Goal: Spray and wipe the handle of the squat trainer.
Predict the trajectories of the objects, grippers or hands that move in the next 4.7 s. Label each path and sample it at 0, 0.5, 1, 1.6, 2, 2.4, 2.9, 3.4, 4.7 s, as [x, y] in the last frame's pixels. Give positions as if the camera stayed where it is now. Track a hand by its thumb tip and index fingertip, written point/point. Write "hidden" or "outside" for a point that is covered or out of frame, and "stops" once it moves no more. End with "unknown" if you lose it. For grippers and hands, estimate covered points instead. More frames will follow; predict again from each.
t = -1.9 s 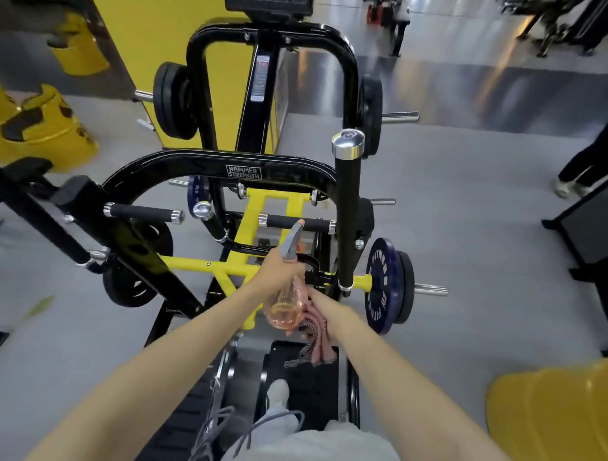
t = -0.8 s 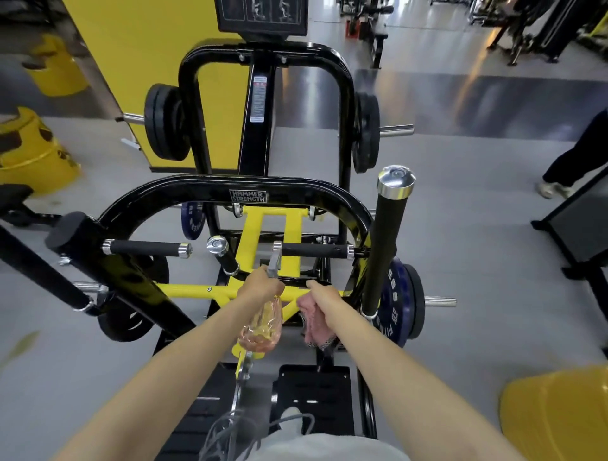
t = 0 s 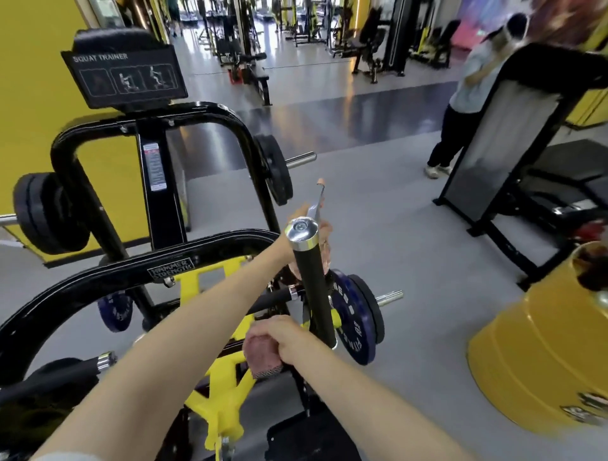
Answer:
pink cleaning cloth: [262, 355] [272, 341] [278, 328] [266, 284] [287, 281] [237, 298] [220, 294] [230, 298] [227, 316]
right hand: [238, 336]/[246, 332] [260, 334]/[274, 327] [277, 312]/[276, 306] [283, 296]/[290, 286] [291, 308]/[295, 288] [282, 309]/[288, 284] [280, 310]/[289, 281] [290, 310]/[290, 277] [284, 317]/[288, 282]

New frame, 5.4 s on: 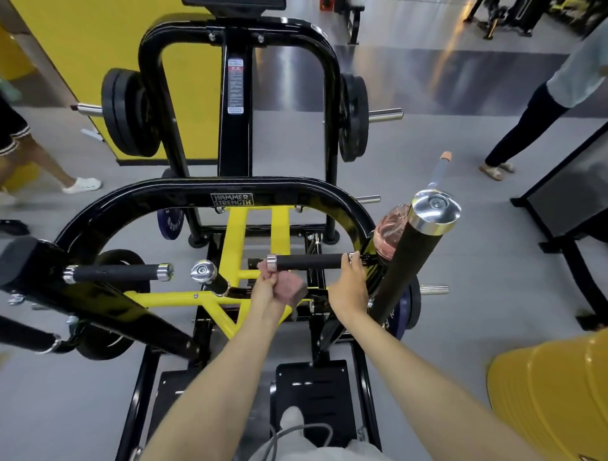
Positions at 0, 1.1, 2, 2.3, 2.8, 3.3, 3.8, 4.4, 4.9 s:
pink cleaning cloth: [286, 286] [332, 275] [258, 282] [283, 259] [279, 279] [268, 265] [276, 259] [337, 255] [362, 252]
left hand: [275, 277]/[278, 264] [329, 279]/[339, 274] [251, 276]/[239, 266] [280, 260]/[281, 248] [274, 245]/[282, 257] [253, 245]/[260, 254] [266, 281]/[281, 253] [325, 261]/[337, 245] [351, 246]/[350, 249]
right hand: [341, 284]/[348, 252] [334, 269]/[352, 247] [294, 274]/[300, 246] [304, 277]/[296, 243] [310, 280]/[296, 244] [309, 282]/[296, 244] [307, 281]/[296, 246] [330, 300]/[333, 276] [339, 299]/[356, 257]

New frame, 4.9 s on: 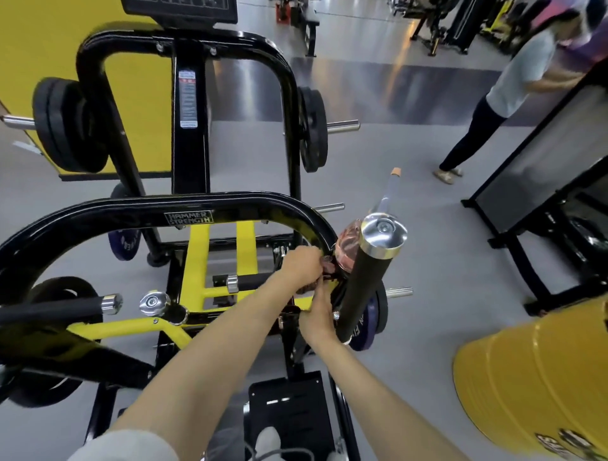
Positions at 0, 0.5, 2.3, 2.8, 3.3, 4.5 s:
pink cleaning cloth: [326, 265] [327, 267] hidden hidden [309, 337] [339, 336]
right hand: [306, 316]/[321, 271] [306, 314]/[320, 276] [299, 302]/[311, 274] [294, 309]/[304, 279] [332, 357]/[331, 362] [352, 349]/[344, 342]

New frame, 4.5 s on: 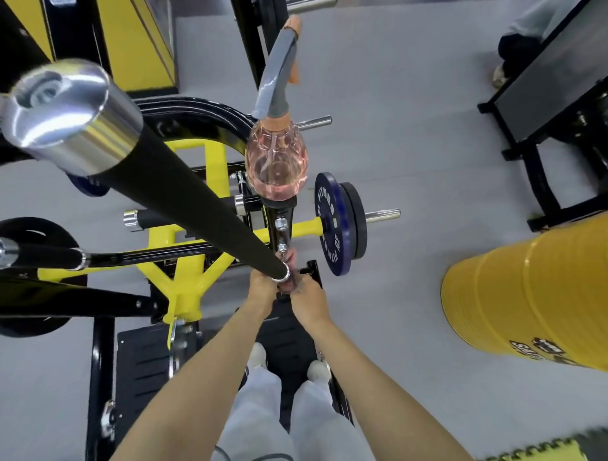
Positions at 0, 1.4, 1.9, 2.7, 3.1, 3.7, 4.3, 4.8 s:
pink spray bottle with grey trigger: [276, 144] [276, 144] [276, 144] [276, 144] [276, 144] [276, 144] [274, 149] [198, 200]
pink cleaning cloth: [288, 269] [286, 276] [318, 290] [294, 276] [304, 281] [329, 263] [320, 214] [334, 273]
left hand: [284, 273]/[285, 264] [271, 271]/[282, 264] [309, 315]/[315, 285] [255, 305]/[265, 297] [259, 315]/[267, 308] [225, 248]/[232, 242] [305, 147]/[295, 147] [205, 169]/[209, 176]
right hand: [292, 285]/[287, 277] [319, 303]/[311, 291] [300, 284]/[305, 282] [300, 266]/[296, 268] [308, 266]/[299, 263] [308, 222]/[315, 238] [294, 171]/[289, 167] [314, 244]/[319, 245]

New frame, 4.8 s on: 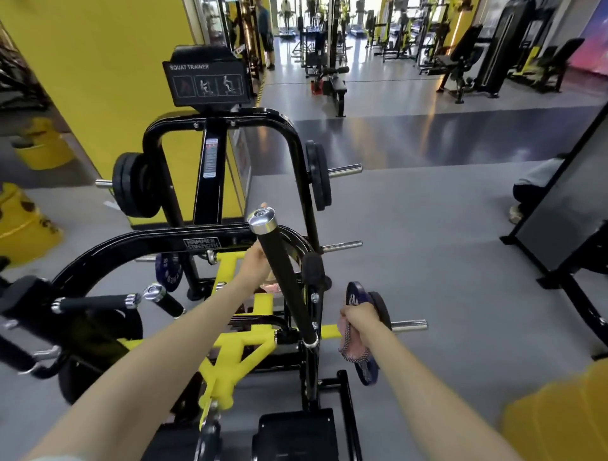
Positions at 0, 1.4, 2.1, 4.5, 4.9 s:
pink spray bottle with grey trigger: [269, 271] [163, 365] [168, 397] [303, 245] [303, 245]
pink cleaning cloth: [352, 340] [194, 407] [222, 400] [247, 338] [196, 297]
left hand: [278, 252]/[280, 255] [158, 340]/[159, 325] [185, 366]/[189, 355] [282, 254]/[268, 225] [197, 268]/[197, 259]
right hand: [337, 313]/[342, 318] [182, 388]/[170, 392] [220, 373]/[219, 370] [241, 318]/[250, 305] [194, 279]/[194, 264]

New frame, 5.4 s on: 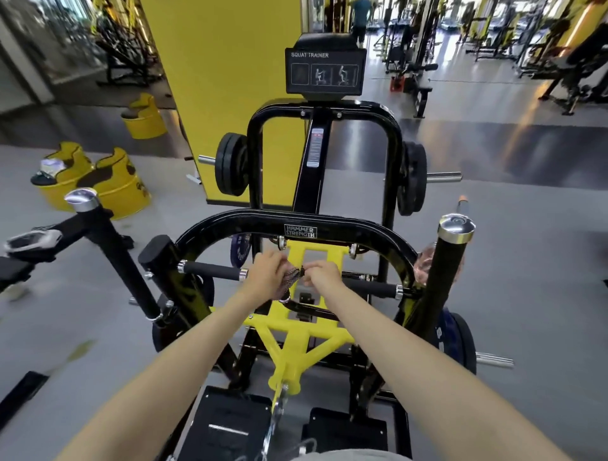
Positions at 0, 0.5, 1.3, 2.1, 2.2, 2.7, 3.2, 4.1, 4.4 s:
pink cleaning cloth: [287, 277] [286, 288] [279, 280] [267, 292] [268, 282] [267, 297] [274, 289] [271, 288] [278, 295]
left hand: [284, 265]/[283, 268] [300, 261]/[286, 274] [269, 256]/[282, 263] [266, 268]/[270, 276] [265, 264]/[263, 266] [274, 282]/[274, 286] [276, 281]/[277, 283] [272, 274]/[279, 274] [268, 293]/[277, 295]
right hand: [311, 275]/[301, 273] [315, 292]/[308, 292] [286, 265]/[286, 269] [278, 270]/[278, 271] [277, 270]/[277, 271] [280, 244]/[286, 260] [284, 242]/[288, 259] [289, 236]/[289, 247] [295, 244]/[287, 255]

